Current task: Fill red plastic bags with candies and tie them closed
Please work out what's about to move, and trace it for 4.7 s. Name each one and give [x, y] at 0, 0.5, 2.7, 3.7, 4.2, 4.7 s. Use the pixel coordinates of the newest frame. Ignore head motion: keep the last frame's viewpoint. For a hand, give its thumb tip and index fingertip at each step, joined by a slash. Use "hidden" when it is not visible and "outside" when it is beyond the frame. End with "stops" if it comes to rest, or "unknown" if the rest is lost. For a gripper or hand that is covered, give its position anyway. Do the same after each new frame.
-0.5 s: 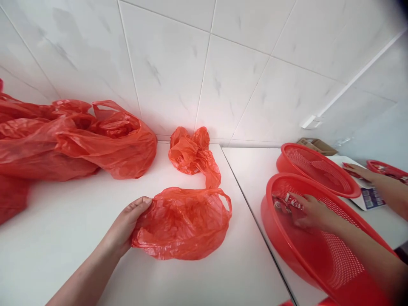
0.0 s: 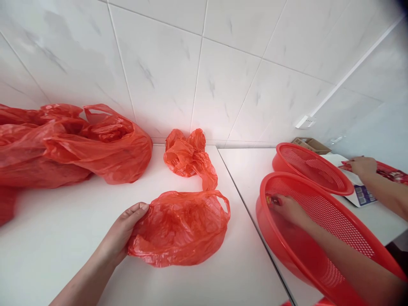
red plastic bag: [180, 228] [183, 230] [186, 233] [187, 233] [186, 234] [186, 240]
handful of red wrapped candies: [277, 202] [288, 195] [180, 230] stops
small bunch of wrapped candies: [276, 208] [276, 208] [279, 189] [185, 231] stops
red and gold wrapped candies: [271, 205] [271, 205] [271, 205] [246, 205] [232, 205] [173, 266]
left hand: [151, 206]/[146, 217] [153, 208]/[148, 220] [154, 209]/[152, 218] [155, 208]/[151, 218] [154, 208]/[151, 218] [137, 264]/[135, 221]
right hand: [269, 203]/[270, 201] [272, 199]/[269, 194] [274, 190]/[273, 188] unknown

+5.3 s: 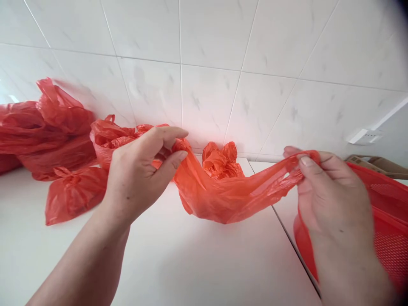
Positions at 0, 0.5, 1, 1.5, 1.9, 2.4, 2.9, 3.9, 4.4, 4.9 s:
red plastic bag: [223, 196] [214, 218] [219, 227] [217, 226] [220, 223] [212, 231] [212, 227] [212, 234] [200, 234] [104, 201]
left hand: [179, 153]/[185, 137] [224, 171]/[230, 168] [221, 191]/[219, 195] [215, 193]/[209, 197] [204, 215]/[202, 219] [202, 266]/[194, 203] unknown
right hand: [300, 157]/[300, 156] [227, 185]/[220, 186] [229, 178]/[225, 194] [222, 193]/[217, 181] [232, 193]/[226, 189] unknown

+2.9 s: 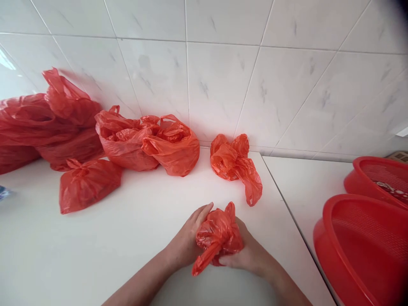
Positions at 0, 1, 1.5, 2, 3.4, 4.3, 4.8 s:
red plastic bag: [219, 235] [218, 241] [203, 239] [106, 196] [94, 193] stops
red plastic bag: [251, 182] [251, 182] [251, 182] [251, 182] [235, 235] [234, 234] [228, 231]
right hand: [220, 253]/[217, 233] [265, 207]/[261, 204] unknown

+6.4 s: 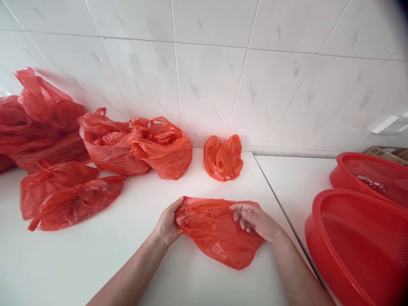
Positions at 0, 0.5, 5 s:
red plastic bag: [220, 230] [217, 220] [208, 200]
left hand: [187, 199]/[190, 205] [214, 241]/[221, 239] [184, 207]/[175, 191]
right hand: [241, 210]/[232, 211] [236, 204]/[231, 194] [333, 204]/[327, 199]

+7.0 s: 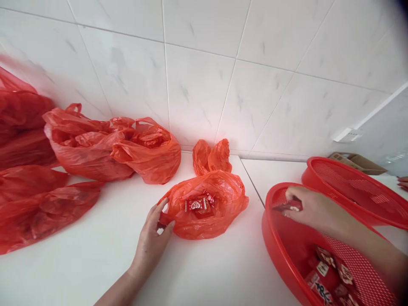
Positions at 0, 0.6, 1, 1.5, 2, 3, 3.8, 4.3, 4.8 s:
red plastic bag: [204, 206] [203, 206] [201, 208] [206, 203] [215, 189] [216, 197] [222, 210] [219, 208] [212, 211]
dark red patterned candies: [288, 206] [193, 209] [193, 209] [193, 209] hidden hidden hidden hidden hidden
left hand: [173, 219]/[168, 199] [170, 220]/[168, 198] [170, 218]/[166, 197] [172, 199]/[172, 181] [172, 148]/[145, 110] [175, 159]/[185, 153] [213, 188]/[215, 195] [208, 185]/[204, 192] [206, 194]/[202, 196]
right hand: [284, 210]/[292, 208] [240, 250]/[228, 239] [263, 255]/[253, 234] [237, 191]/[241, 187] [277, 172]/[277, 178] [284, 158]/[262, 158] [226, 172]/[205, 181] [216, 190]/[209, 172] [212, 184]/[202, 179]

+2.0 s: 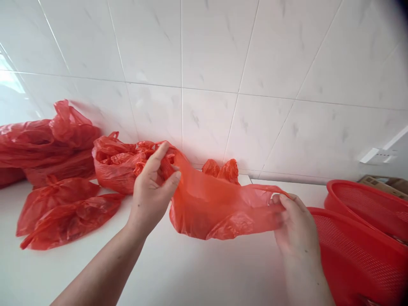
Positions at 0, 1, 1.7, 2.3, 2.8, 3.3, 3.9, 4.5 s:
red plastic bag: [214, 207] [214, 213] [221, 228] [220, 227] [214, 229] [217, 227] [216, 224] [220, 230]
left hand: [179, 169]/[162, 142] [181, 177]/[189, 174] [214, 206]/[215, 213] [210, 203]/[206, 209] [208, 211]/[205, 213] [211, 212]/[209, 214] [187, 242]/[190, 244] [217, 253]/[222, 211]
right hand: [276, 194]/[277, 201] [281, 180]/[260, 180] [225, 191]/[207, 199] [218, 208]/[213, 191] [215, 203]/[206, 197] [215, 204]/[207, 198] [237, 196]/[235, 191] [245, 200]/[242, 203]

